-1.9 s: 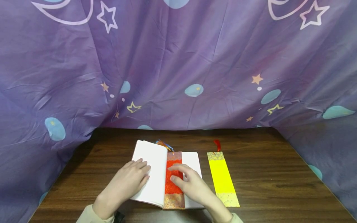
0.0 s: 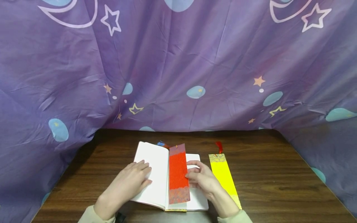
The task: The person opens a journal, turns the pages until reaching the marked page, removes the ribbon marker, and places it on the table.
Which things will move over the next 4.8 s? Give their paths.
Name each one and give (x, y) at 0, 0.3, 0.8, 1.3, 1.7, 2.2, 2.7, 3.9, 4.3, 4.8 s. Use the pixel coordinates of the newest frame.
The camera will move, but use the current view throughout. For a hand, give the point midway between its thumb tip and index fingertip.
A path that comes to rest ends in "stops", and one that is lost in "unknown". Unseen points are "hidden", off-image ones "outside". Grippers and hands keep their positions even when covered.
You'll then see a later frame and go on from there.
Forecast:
red bookmark with orange tassel: (178, 173) (181, 168) (193, 159) (213, 152) (236, 153) (245, 163) (246, 178) (243, 180) stops
right hand: (190, 168) (194, 163) (206, 154) (226, 149) (247, 151) (254, 160) (256, 175) (253, 175) (242, 163) (211, 166)

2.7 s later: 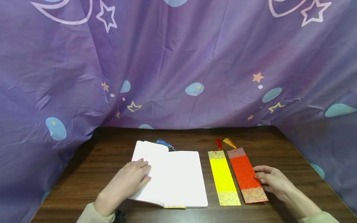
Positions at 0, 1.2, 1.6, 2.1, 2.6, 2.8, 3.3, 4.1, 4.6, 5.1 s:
right hand: (255, 171) (252, 172) (241, 160) (210, 163) (196, 183) (194, 192) (195, 192) (193, 167) (182, 158) (163, 171)

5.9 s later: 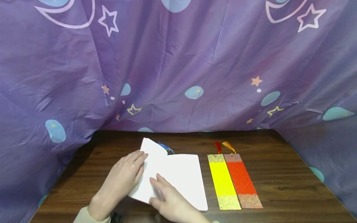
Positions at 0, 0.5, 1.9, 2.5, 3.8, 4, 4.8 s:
left hand: (152, 158) (162, 173) (160, 179) (159, 179) (161, 177) (159, 175) (155, 164)
right hand: (156, 186) (153, 193) (196, 197) (196, 194) (178, 164) (171, 166) (156, 184)

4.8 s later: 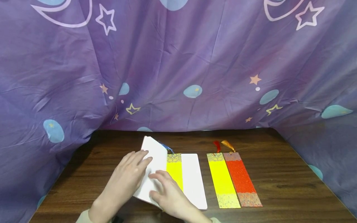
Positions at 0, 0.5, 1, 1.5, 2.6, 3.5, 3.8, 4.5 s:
yellow bookmark with green tassel: (175, 177) (175, 177) (175, 177) (175, 177) (172, 180) (174, 178) (177, 171) (199, 156)
left hand: (154, 163) (160, 173) (157, 175) stops
right hand: (155, 183) (153, 192) (171, 170) (182, 161) (184, 167) (185, 168) (189, 163) (211, 148)

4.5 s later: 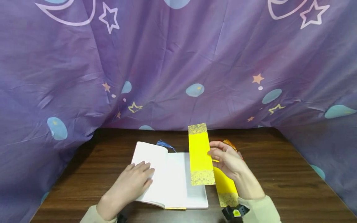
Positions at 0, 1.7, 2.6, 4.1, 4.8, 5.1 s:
yellow bookmark with green tassel: (201, 155) (264, 170) (262, 177) stops
right hand: (213, 147) (271, 163) (270, 170) (224, 153) (197, 175) (193, 186)

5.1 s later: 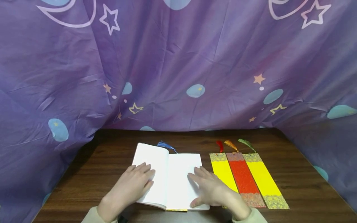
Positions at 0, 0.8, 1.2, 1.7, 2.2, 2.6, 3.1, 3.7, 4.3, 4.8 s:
left hand: (160, 175) (160, 175) (159, 175) (160, 175) (160, 176) (160, 175) (158, 174) (158, 172) (154, 161) (168, 174)
right hand: (194, 188) (195, 194) (195, 192) (198, 201) (197, 201) (199, 194) (186, 166) (173, 160) (160, 179) (157, 189)

